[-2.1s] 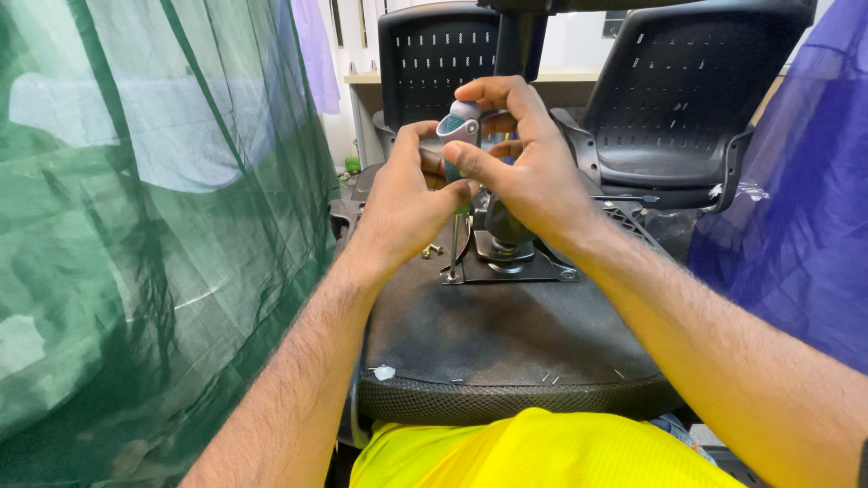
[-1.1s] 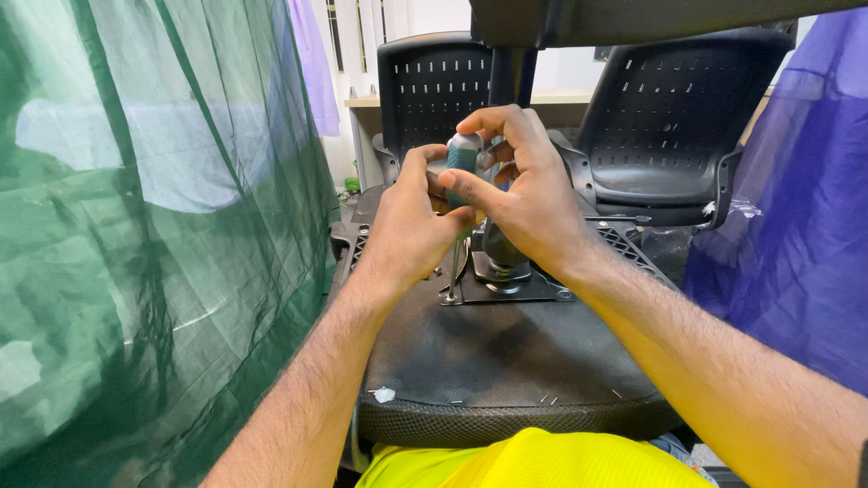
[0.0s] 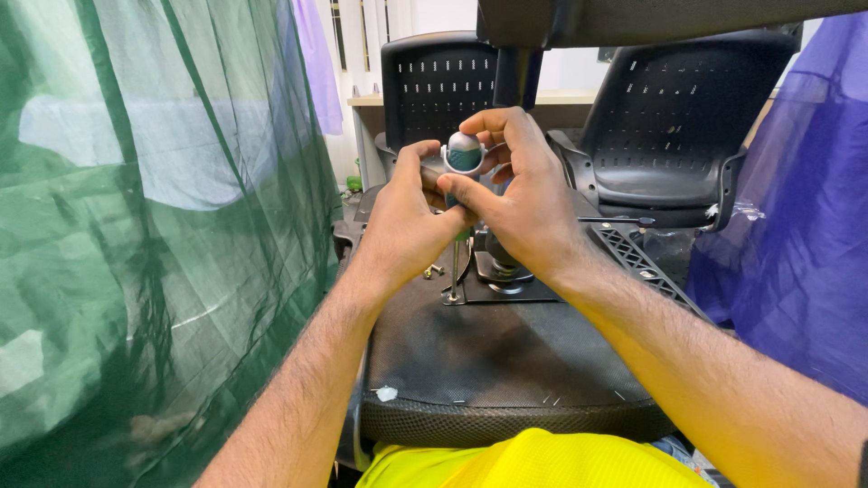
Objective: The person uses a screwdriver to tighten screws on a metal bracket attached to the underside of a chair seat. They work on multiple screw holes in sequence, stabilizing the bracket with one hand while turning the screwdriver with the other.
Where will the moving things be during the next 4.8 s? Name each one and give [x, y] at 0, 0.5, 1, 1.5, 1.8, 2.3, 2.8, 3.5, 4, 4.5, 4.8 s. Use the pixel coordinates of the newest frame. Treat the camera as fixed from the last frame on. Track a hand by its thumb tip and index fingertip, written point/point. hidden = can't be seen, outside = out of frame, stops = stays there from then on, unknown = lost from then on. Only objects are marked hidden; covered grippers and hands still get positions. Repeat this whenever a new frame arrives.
right hand: [445, 183]/[471, 131] [460, 174]/[466, 131] [466, 168]/[468, 135] [451, 173]/[459, 136] [448, 174]/[460, 137] [477, 151]/[458, 130] [445, 184]/[468, 133] [440, 196]/[465, 135] [472, 181]/[470, 130] [437, 189]/[469, 134] [446, 187]/[462, 137]

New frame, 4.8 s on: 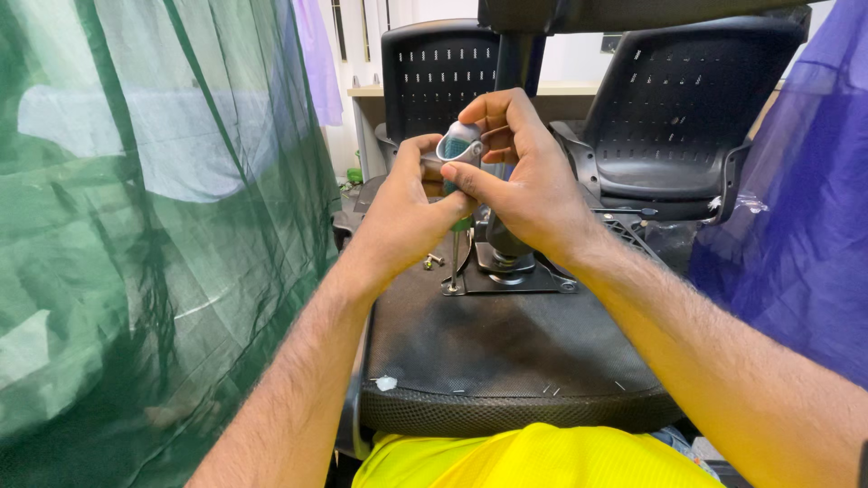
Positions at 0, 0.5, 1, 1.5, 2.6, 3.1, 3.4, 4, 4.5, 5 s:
right hand: [448, 173]/[465, 121] [450, 172]/[465, 117] [465, 174]/[470, 120] [448, 176]/[474, 120] [445, 173]/[478, 116] [470, 166]/[468, 115] [444, 176]/[472, 116] [478, 174]/[467, 114] [449, 181]/[464, 122] [469, 180]/[465, 119]

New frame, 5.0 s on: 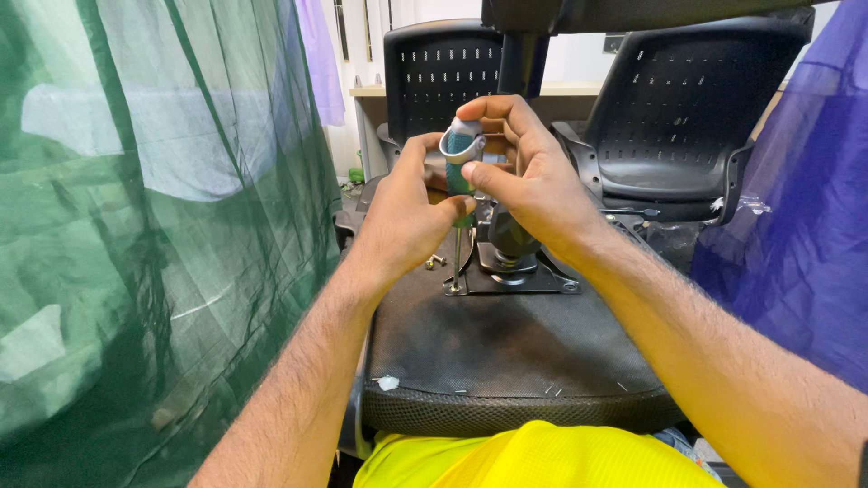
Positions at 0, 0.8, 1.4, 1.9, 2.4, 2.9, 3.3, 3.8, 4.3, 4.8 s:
right hand: [470, 178]/[467, 117] [469, 171]/[470, 113] [453, 172]/[468, 116] [455, 174]/[461, 112] [469, 167]/[470, 116] [450, 175]/[472, 117] [456, 169]/[477, 115] [454, 175]/[472, 111] [467, 167]/[472, 111] [452, 179]/[467, 116]

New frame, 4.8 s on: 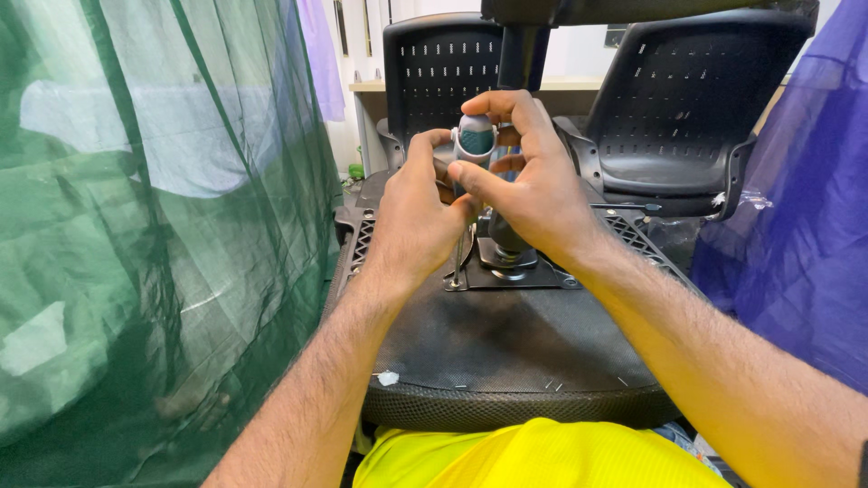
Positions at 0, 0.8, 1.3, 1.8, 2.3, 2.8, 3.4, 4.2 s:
right hand: [455, 174]/[471, 110] [465, 175]/[468, 110] [457, 170]/[477, 109] [452, 177]/[479, 109] [479, 172]/[480, 105] [452, 172]/[481, 107] [471, 170]/[472, 106] [475, 164]/[476, 105]

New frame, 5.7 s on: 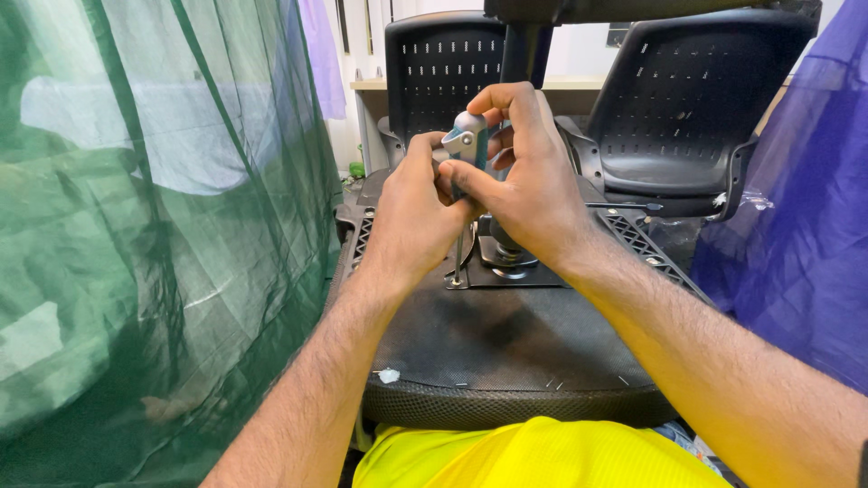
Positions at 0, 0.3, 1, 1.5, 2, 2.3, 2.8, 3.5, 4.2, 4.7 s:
left hand: [480, 198]/[440, 147] [467, 188]/[452, 133] [483, 187]/[445, 132] [479, 196]/[442, 133] [471, 188]/[449, 129] [477, 191]/[446, 136] [478, 180]/[459, 140] [482, 193]/[446, 142] [476, 189]/[448, 148] [466, 187]/[456, 135]
right hand: [450, 170]/[480, 108] [477, 164]/[479, 104] [465, 161]/[478, 103] [449, 163]/[471, 109] [473, 165]/[470, 106] [459, 166]/[470, 105] [471, 158]/[479, 102] [451, 165]/[476, 106] [441, 168]/[460, 106] [470, 154]/[464, 100]

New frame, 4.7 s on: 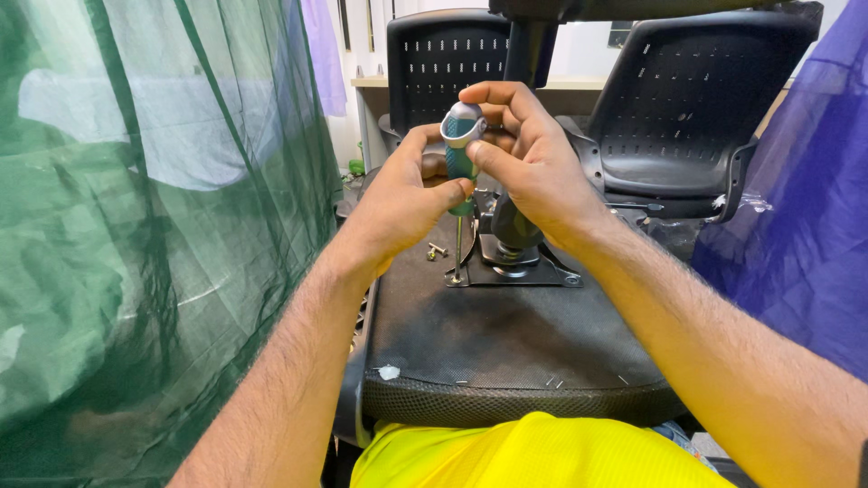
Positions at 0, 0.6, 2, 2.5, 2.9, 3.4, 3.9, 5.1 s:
teal-handled screwdriver: [461, 188] [467, 190] [598, 245] [599, 264] [581, 249] [580, 249] [579, 241] [567, 237]
black office chair with padded seat: [519, 294] [519, 294] [516, 298] [517, 296] [513, 295] [506, 297] [502, 297] [482, 299]
left hand: [468, 185]/[459, 133] [487, 184]/[451, 132] [385, 289]/[334, 263] [365, 291]/[386, 314] [367, 284]/[387, 301] [372, 270]/[386, 280] [363, 277]/[378, 288] [355, 280]/[372, 287]
right hand: [473, 152]/[467, 98] [455, 156]/[473, 104] [546, 197]/[556, 169] [505, 240]/[517, 214] [508, 235]/[515, 211] [512, 230]/[521, 210] [513, 226]/[523, 206] [514, 218]/[514, 206]

